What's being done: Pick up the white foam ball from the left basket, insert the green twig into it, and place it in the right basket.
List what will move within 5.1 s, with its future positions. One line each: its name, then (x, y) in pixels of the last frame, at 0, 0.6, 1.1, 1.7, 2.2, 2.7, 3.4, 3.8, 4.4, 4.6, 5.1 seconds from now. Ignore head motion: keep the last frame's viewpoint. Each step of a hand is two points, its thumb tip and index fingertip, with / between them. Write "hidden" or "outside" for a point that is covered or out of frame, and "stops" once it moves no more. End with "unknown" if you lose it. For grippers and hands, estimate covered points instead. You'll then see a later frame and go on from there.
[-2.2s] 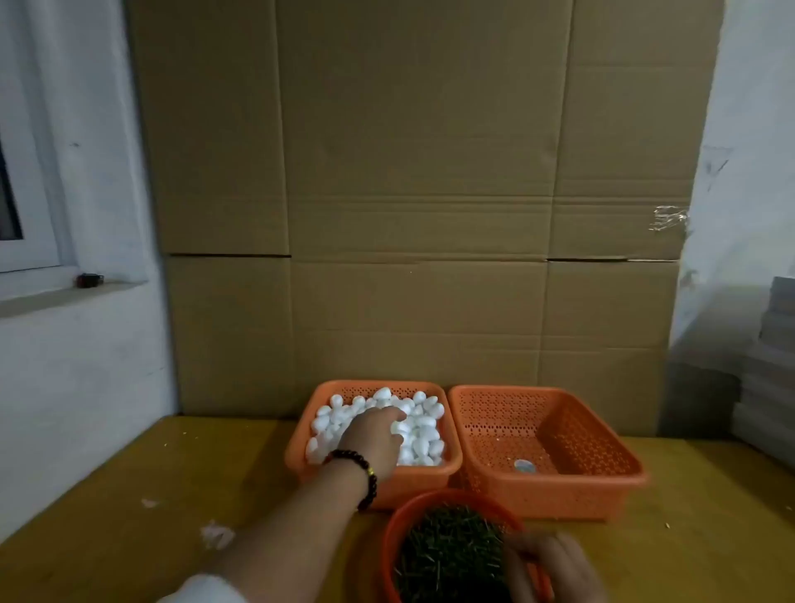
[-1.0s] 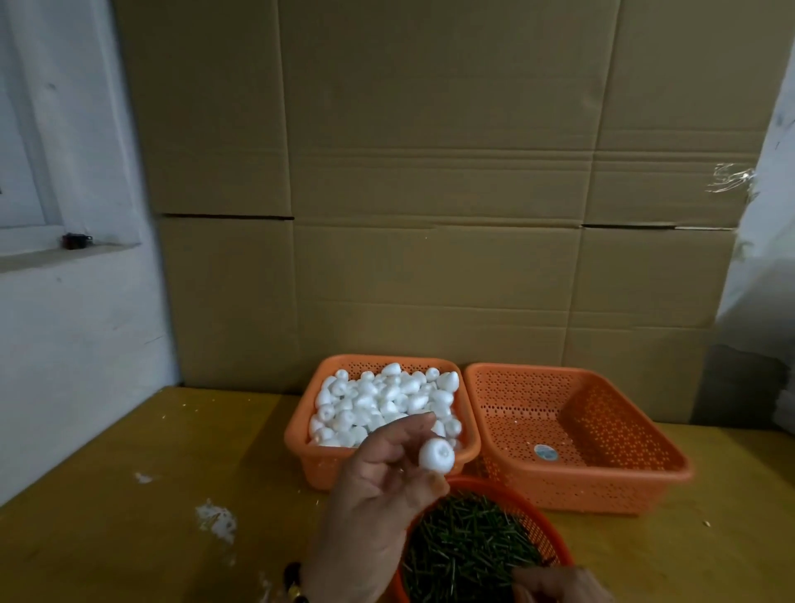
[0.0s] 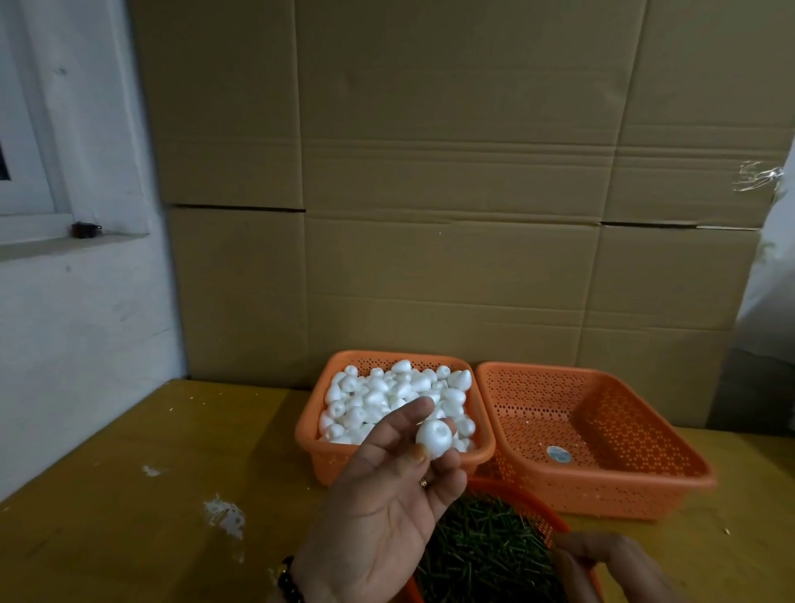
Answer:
white foam ball: (434, 438) (435, 454) (437, 440) (441, 442) (458, 460) (468, 473) (478, 481) (481, 484) (490, 490) (488, 487) (486, 482)
green twig: hidden hidden hidden hidden (542, 488) (538, 494) (515, 484) (513, 488) (513, 493) (515, 492) hidden
left hand: (459, 474)/(449, 410) (454, 511)/(444, 454) (459, 486)/(451, 425) (441, 453)/(458, 427) (460, 471)/(476, 447) (474, 493)/(491, 463) (492, 512)/(498, 471) (496, 520)/(498, 477) (505, 519)/(499, 473) (502, 512)/(494, 475) (502, 488)/(498, 479)
right hand: (539, 567)/(542, 544) (493, 582)/(479, 518) (486, 559)/(466, 512) (501, 571)/(516, 571) (547, 487)/(536, 486) (534, 488)/(530, 487) (531, 507)/(525, 475) (518, 492)/(520, 488) (508, 515)/(513, 500) (514, 520)/(515, 493) (511, 517)/(508, 491)

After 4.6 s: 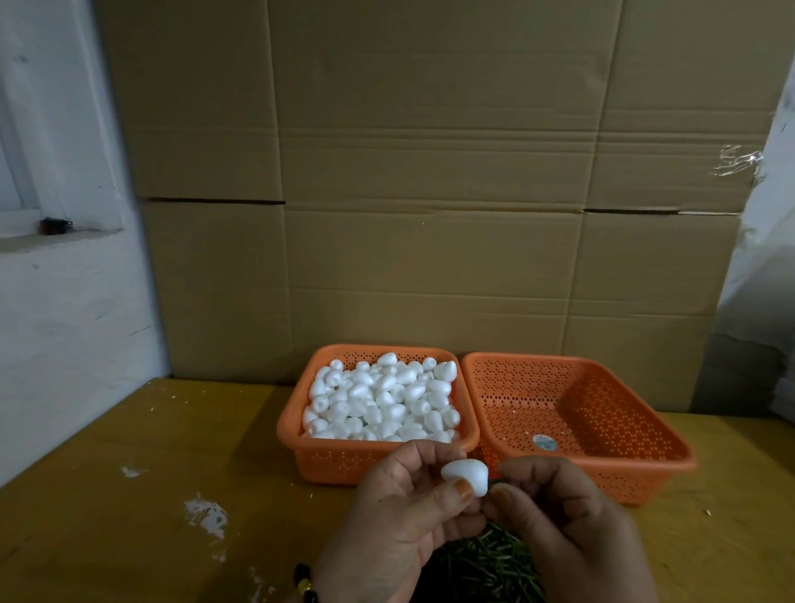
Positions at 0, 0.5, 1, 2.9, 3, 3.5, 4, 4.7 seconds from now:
white foam ball: (466, 477) (463, 472) (464, 470) (500, 476) (516, 467) (537, 415) hidden hidden
green twig: (493, 481) hidden hidden (506, 454) (521, 445) (521, 416) hidden hidden
left hand: (479, 502)/(473, 465) (479, 478)/(476, 468) (484, 505)/(475, 440) (490, 499)/(491, 483) (477, 494)/(480, 484) (450, 484)/(453, 469) (440, 475)/(444, 461) (384, 415)/(392, 406)
right hand: (492, 510)/(493, 482) (488, 506)/(486, 481) (490, 498)/(480, 503) (495, 497)/(486, 466) (510, 485)/(504, 461) (535, 412)/(535, 419) (523, 430)/(535, 429) (452, 557)/(442, 492)

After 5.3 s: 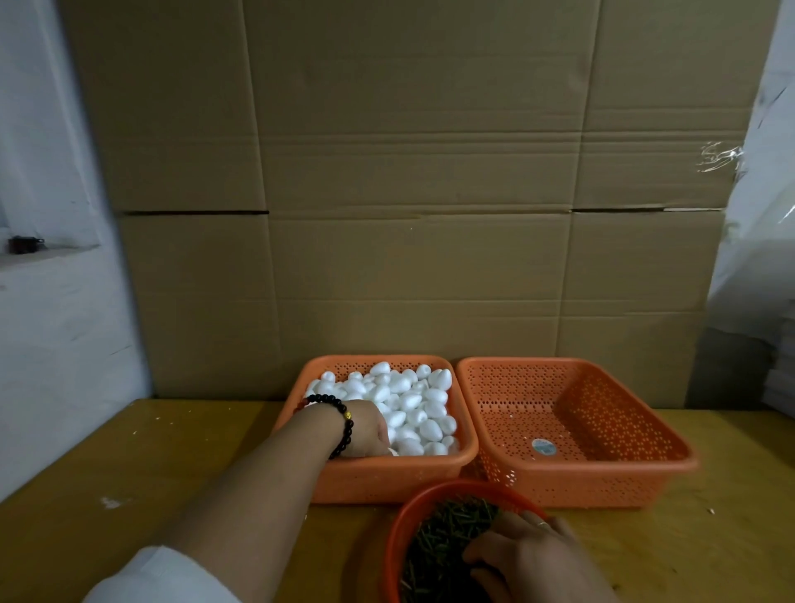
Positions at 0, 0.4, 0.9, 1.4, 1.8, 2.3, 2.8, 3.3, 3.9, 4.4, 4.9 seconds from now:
white foam ball: hidden (387, 412) (406, 426) (400, 430) (404, 430) (423, 439) (435, 444) (436, 457) (456, 467) (457, 465) (465, 473)
green twig: hidden hidden hidden hidden hidden hidden hidden (511, 482) (489, 466) (484, 460) (483, 475)
left hand: (397, 450)/(384, 453) (393, 420)/(388, 403) (404, 425)/(409, 382) (404, 450)/(434, 416) (416, 466)/(428, 409) (435, 452)/(435, 409) (434, 453)/(463, 447) (440, 457)/(467, 450) (463, 473)/(488, 454) (461, 469)/(481, 447) (473, 480)/(479, 456)
right hand: (457, 566)/(439, 521) (444, 599)/(433, 551) outside/(467, 581) outside/(464, 577) outside/(472, 577) (472, 532)/(475, 497) (486, 523)/(499, 521) (506, 514)/(502, 486) (501, 485)/(493, 455) (496, 470)/(493, 472) (486, 493)/(490, 491)

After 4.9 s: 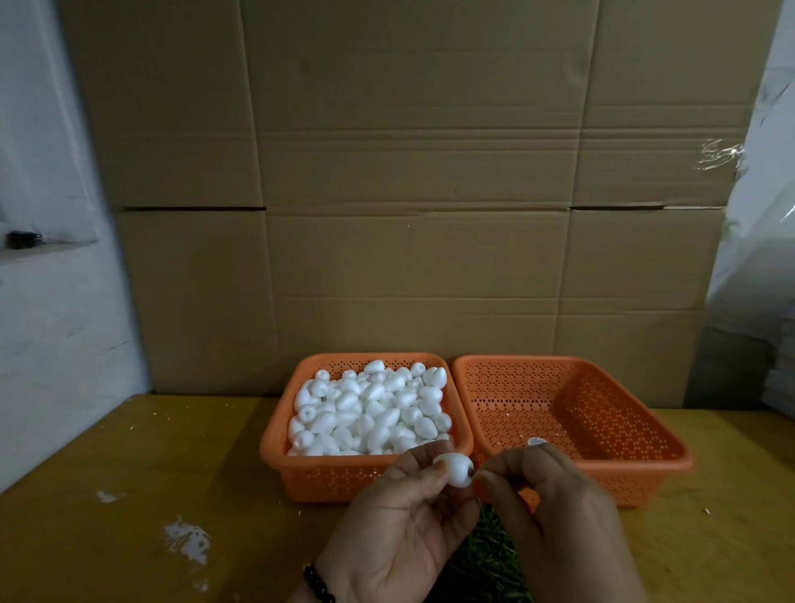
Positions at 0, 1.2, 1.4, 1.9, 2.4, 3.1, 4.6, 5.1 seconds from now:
white foam ball: (455, 470) (460, 474) (461, 475) (462, 476) (442, 463) (426, 444) hidden hidden
green twig: (473, 472) (475, 473) (478, 470) (478, 471) (445, 446) (435, 426) hidden hidden
left hand: (462, 477)/(469, 453) (466, 481)/(471, 462) (462, 473)/(479, 469) (462, 473)/(476, 467) (460, 461)/(486, 446) (444, 480)/(446, 426) (479, 520)/(479, 514) (385, 418)/(399, 406)
right hand: (476, 490)/(479, 488) (478, 490)/(477, 481) (477, 488)/(474, 472) (480, 487)/(475, 485) (484, 482)/(482, 455) (478, 496)/(477, 471) (552, 423)/(552, 410) (466, 567)/(456, 518)

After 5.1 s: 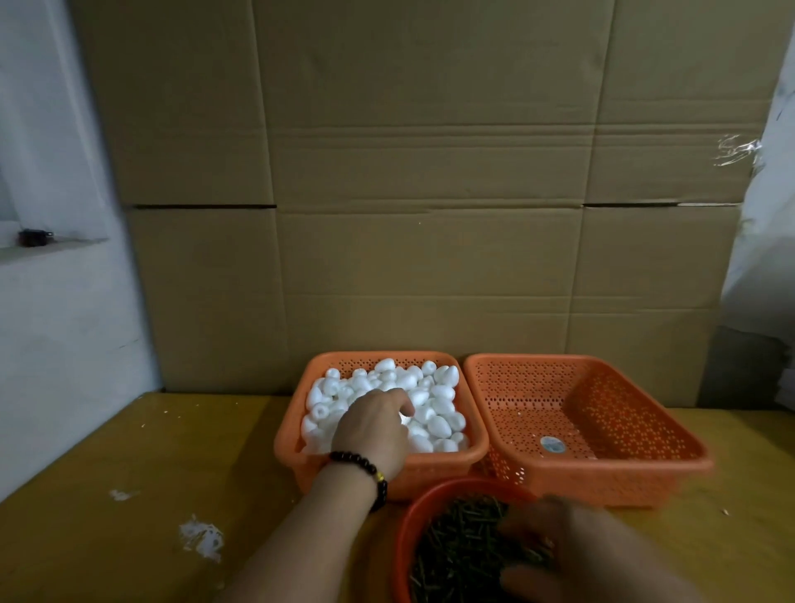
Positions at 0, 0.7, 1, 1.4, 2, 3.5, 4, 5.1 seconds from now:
white foam ball: hidden hidden (416, 415) (418, 439) (447, 448) (421, 420) (416, 428) (465, 459)
left hand: (399, 417)/(413, 404) (426, 440)/(429, 430) (417, 415)/(420, 407) (428, 443)/(425, 433) (463, 470)/(457, 431) (415, 421)/(448, 412) (411, 424)/(448, 417) (472, 459)/(476, 444)
right hand: (488, 567)/(476, 518) (463, 571)/(459, 542) (466, 557)/(455, 534) (485, 554)/(486, 563) (490, 535)/(498, 550) (480, 546)/(496, 565) (486, 537)/(500, 555) (515, 501)/(513, 480)

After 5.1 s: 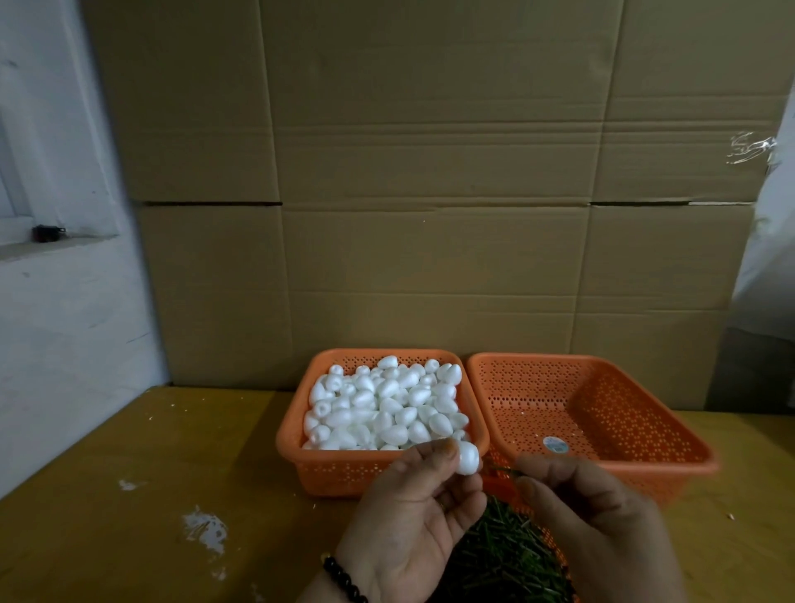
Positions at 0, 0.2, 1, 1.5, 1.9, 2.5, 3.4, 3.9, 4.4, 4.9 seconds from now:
white foam ball: (463, 458) (470, 465) (459, 459) (454, 461) (446, 457) (443, 457) (471, 467) (471, 466) (481, 474) (484, 478)
green twig: hidden hidden hidden hidden hidden hidden (527, 464) (508, 467) (506, 475) (504, 477)
left hand: (470, 457)/(475, 442) (481, 470)/(478, 453) (464, 460)/(462, 448) (460, 461)/(456, 447) (450, 459)/(446, 442) (446, 461)/(443, 441) (479, 481)/(476, 454) (481, 480)/(479, 453) (493, 489)/(491, 460) (493, 483)/(496, 471)
right hand: (513, 500)/(511, 479) (517, 499)/(515, 481) (510, 497)/(511, 488) (509, 508)/(511, 504) (493, 557)/(487, 560) (491, 553)/(482, 539) (534, 477)/(530, 473) (521, 486)/(515, 475) (508, 492)/(505, 483) (505, 496)/(504, 489)

